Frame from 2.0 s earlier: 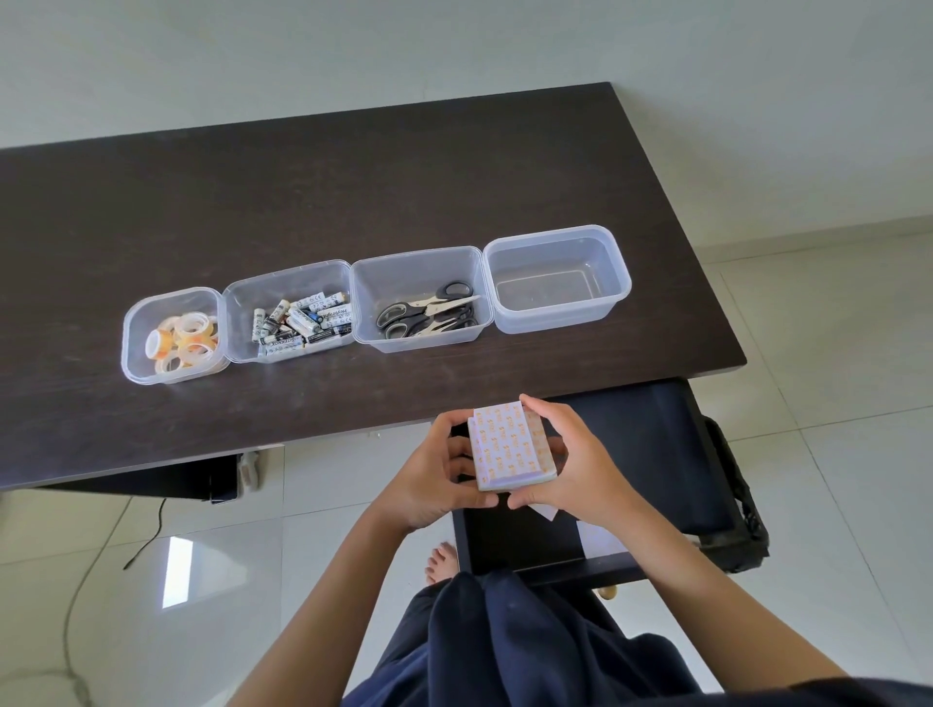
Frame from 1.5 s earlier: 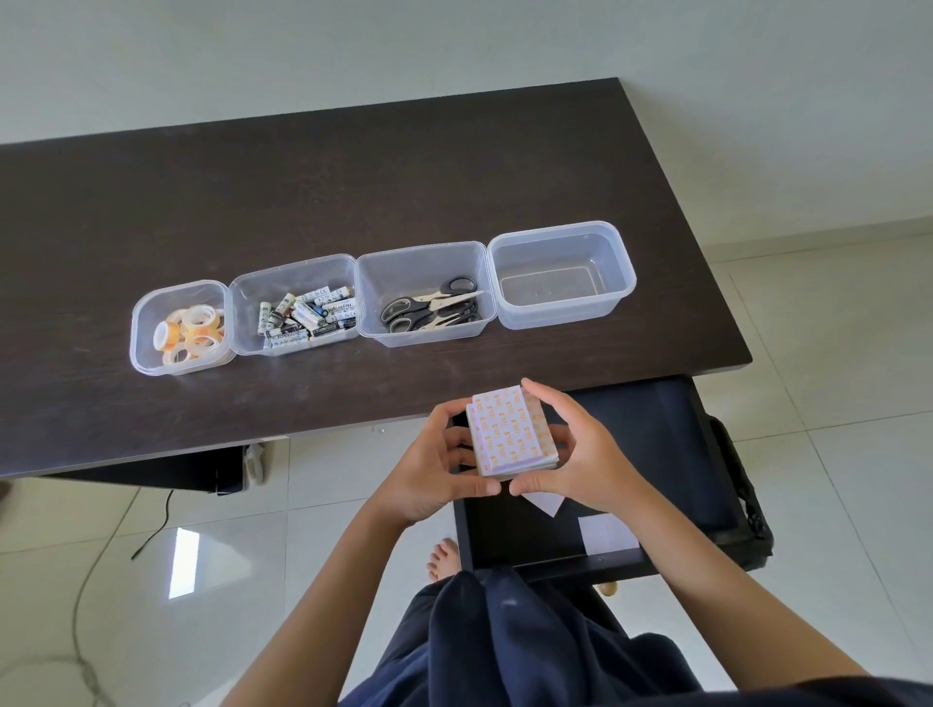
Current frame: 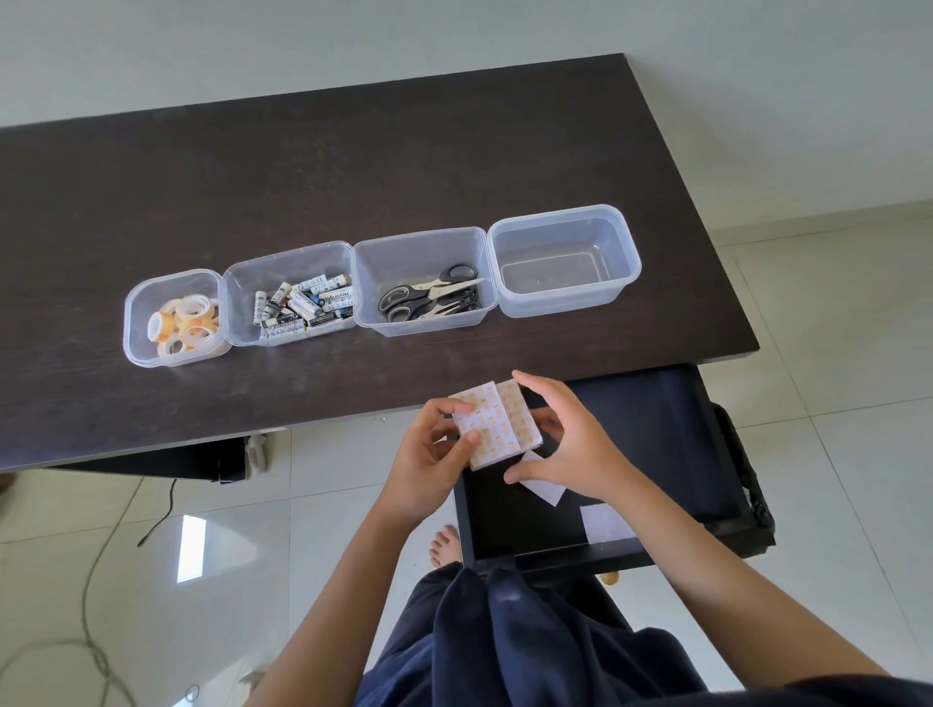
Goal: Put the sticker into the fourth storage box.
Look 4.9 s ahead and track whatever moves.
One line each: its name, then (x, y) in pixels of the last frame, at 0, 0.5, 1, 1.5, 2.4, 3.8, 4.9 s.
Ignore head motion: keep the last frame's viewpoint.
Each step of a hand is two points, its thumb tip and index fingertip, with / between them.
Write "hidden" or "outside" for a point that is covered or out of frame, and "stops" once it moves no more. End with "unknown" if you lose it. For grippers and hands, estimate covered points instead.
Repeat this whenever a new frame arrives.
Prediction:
stack of patterned sticker pads: (499, 424) (466, 455) (468, 452) (482, 444) (492, 431) (501, 414) (556, 453)
small pink sticker pad: (542, 483) (536, 472) (546, 451) (487, 431) (471, 434) (493, 415) hidden
left hand: (476, 433)/(475, 413) (444, 468)/(441, 448) (447, 465)/(445, 442) (466, 456)/(456, 407) (476, 450)/(451, 388) (480, 429)/(486, 398) (542, 468)/(539, 445)
right hand: (504, 473)/(512, 377) (543, 497)/(546, 459) (547, 462)/(556, 444) (499, 441)/(503, 400) (489, 432)/(493, 392) (491, 446)/(505, 386) (624, 523)/(609, 509)

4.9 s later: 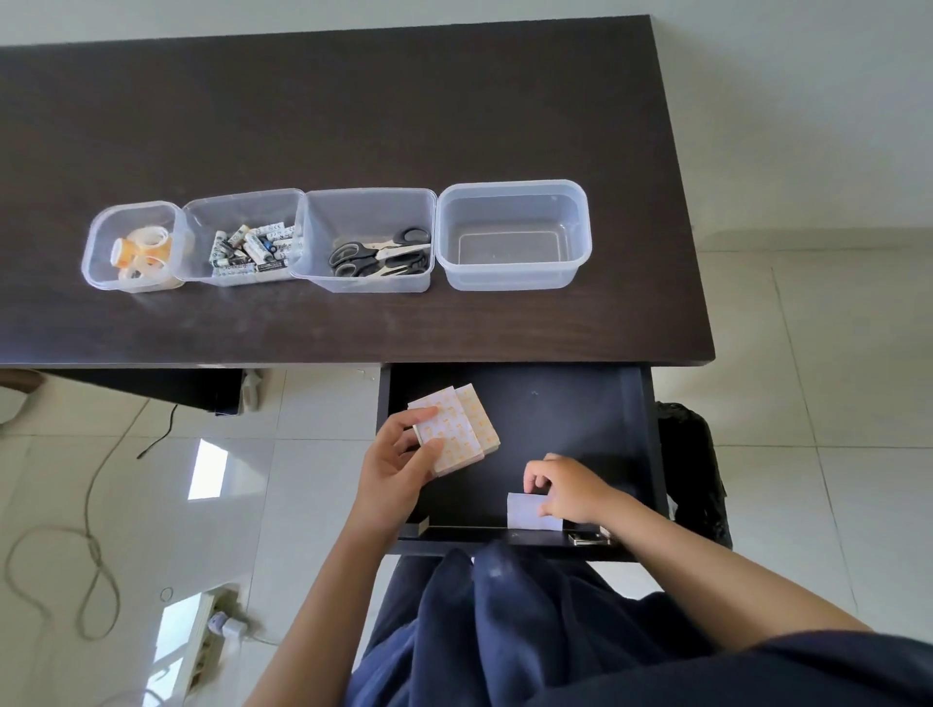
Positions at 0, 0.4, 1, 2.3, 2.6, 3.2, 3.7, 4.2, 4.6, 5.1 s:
stack of patterned sticker pads: (455, 429) (470, 424) (498, 420) (523, 368) (527, 298) (485, 186) (474, 216) (469, 227) stops
small pink sticker pad: (534, 512) (549, 424) (503, 402) (503, 361) (512, 298) hidden hidden hidden hidden hidden
left hand: (438, 441)/(437, 418) (451, 436)/(450, 408) (478, 426)/(464, 373) (492, 381)/(465, 323) (505, 317)/(470, 260) (471, 205)/(447, 168) (474, 260)/(442, 181) stops
right hand: (543, 513)/(532, 497) (558, 430)/(555, 416) (517, 411)/(515, 383) (518, 378)/(522, 317) (523, 316)/(535, 245) (482, 209)/(500, 161) (473, 230)/(484, 195) (464, 249)/(485, 208) (474, 236)/(499, 204) (492, 260)/(498, 243)

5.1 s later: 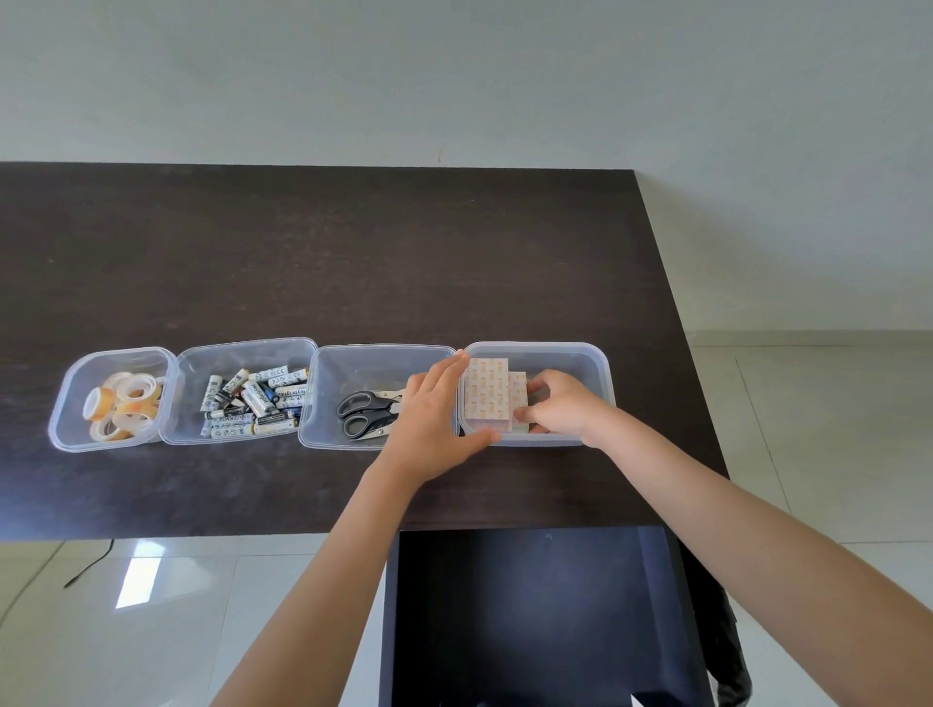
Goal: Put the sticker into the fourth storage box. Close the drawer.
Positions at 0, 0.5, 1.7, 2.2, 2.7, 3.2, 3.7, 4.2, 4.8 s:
left hand: (499, 429)/(470, 349) (498, 430)/(470, 351) (497, 428)/(468, 353) (498, 428)/(469, 353) (496, 430)/(469, 354) (505, 450)/(480, 372) outside/(442, 673) outside outside
right hand: (514, 416)/(517, 395) (536, 377)/(534, 364) (486, 393)/(491, 352) (484, 396)/(486, 358) (513, 380)/(495, 369) (560, 395)/(550, 375) outside outside outside

